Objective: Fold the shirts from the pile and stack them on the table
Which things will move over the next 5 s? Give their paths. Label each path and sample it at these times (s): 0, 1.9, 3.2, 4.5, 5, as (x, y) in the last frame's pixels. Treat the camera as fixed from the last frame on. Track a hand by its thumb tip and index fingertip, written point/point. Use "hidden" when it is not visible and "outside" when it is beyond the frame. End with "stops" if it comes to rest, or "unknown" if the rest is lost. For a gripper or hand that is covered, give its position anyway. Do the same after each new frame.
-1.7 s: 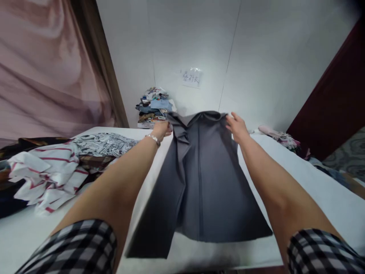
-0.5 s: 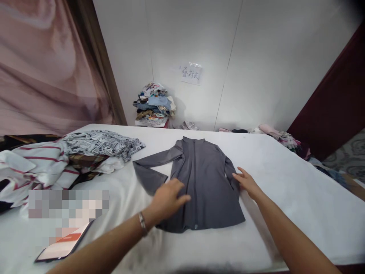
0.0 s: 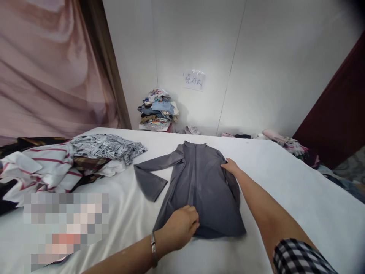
dark gray long-sleeved shirt: (201, 189) (200, 181) (185, 175) (185, 196) (182, 202)
left hand: (202, 223)/(203, 231) (175, 121)/(177, 122) (159, 197)/(164, 186) (168, 226)/(168, 233) (150, 187)/(149, 185)
right hand: (220, 164)/(222, 159) (230, 189)/(229, 177) (230, 209)/(226, 200) (271, 170)/(267, 167) (193, 154)/(193, 154)

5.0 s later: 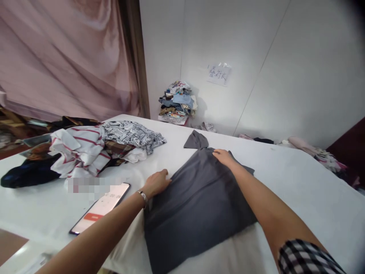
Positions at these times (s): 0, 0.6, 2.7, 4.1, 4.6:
dark gray long-sleeved shirt: (198, 201) (185, 182) (192, 187) (190, 194) (189, 191)
left hand: (169, 179)/(167, 177) (155, 156)/(157, 154) (137, 223)/(148, 214) (130, 205)/(132, 207) (129, 205)/(132, 212)
right hand: (214, 153)/(212, 152) (207, 137)/(208, 136) unknown

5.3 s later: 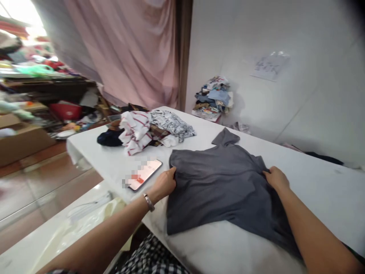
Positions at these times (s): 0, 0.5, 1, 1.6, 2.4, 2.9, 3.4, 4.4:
dark gray long-sleeved shirt: (222, 184) (225, 186) (218, 183) (218, 184) (213, 172) (212, 167) stops
left hand: (169, 179)/(176, 176) (178, 195)/(173, 176) (169, 195)/(170, 177) (174, 224)/(178, 227) (182, 166)/(181, 167) (194, 178)/(195, 175) (190, 194)/(194, 187) (193, 156)/(194, 153)
right hand: (263, 169)/(266, 173) (270, 180)/(271, 177) outside/(338, 256) outside (282, 135)/(283, 137) (269, 162)/(272, 163) (295, 188)/(291, 188) (258, 184)/(260, 174)

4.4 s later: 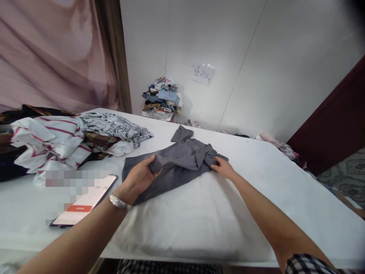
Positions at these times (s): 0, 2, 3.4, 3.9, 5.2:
left hand: (155, 157)/(156, 154) (137, 176)/(128, 187) (150, 187)/(143, 189) (156, 189)/(154, 189) (140, 151)/(136, 154)
right hand: (212, 164)/(212, 156) (220, 154)/(217, 152) (206, 172)/(201, 172) (222, 165)/(218, 160) (215, 151)/(212, 149)

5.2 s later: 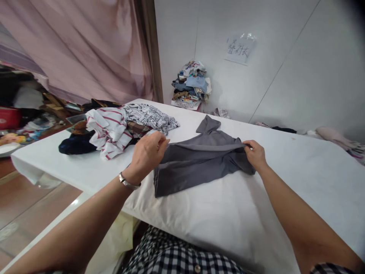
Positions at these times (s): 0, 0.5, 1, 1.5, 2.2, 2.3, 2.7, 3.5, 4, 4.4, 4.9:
dark gray long-sleeved shirt: (200, 160) (200, 161) (199, 158) (198, 157) (197, 155) (196, 155) (195, 157) (218, 166) (223, 170) (214, 166) (215, 166)
left hand: (166, 141)/(163, 144) (180, 152)/(183, 148) (175, 162)/(173, 167) (177, 186)/(180, 178) (175, 185)/(176, 190) (174, 184)/(176, 190) (173, 188)/(181, 185) (193, 197)/(200, 195) (174, 196)/(175, 185) (177, 177)/(177, 177) (182, 168)/(179, 169)
right hand: (245, 147)/(241, 145) (243, 154)/(237, 151) (244, 152)/(238, 150) (249, 169)/(249, 161) (253, 161)/(248, 160) (254, 158)/(249, 157) (258, 155)/(257, 152) (278, 172)/(279, 173) (232, 177)/(228, 171) (267, 161)/(264, 160) (259, 163)/(255, 164)

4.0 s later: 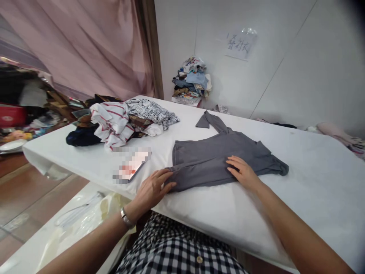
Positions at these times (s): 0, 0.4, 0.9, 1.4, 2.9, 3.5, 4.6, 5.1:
dark gray long-sleeved shirt: (220, 160) (212, 157) (212, 158) (215, 160) (212, 164) (216, 159) (217, 163) (214, 163)
left hand: (173, 182)/(174, 173) (176, 167)/(176, 168) (181, 159)/(178, 160) (180, 161)/(178, 154) (186, 150)/(185, 142) (187, 151)/(186, 143) (220, 137)/(219, 134) (191, 143)/(190, 139)
right hand: (229, 167)/(225, 162) (263, 152)/(260, 152) (255, 154)/(252, 156) (256, 151)/(252, 147) (220, 126)/(218, 128) (206, 118)/(205, 119) (227, 149)/(225, 142) (249, 135)/(244, 136)

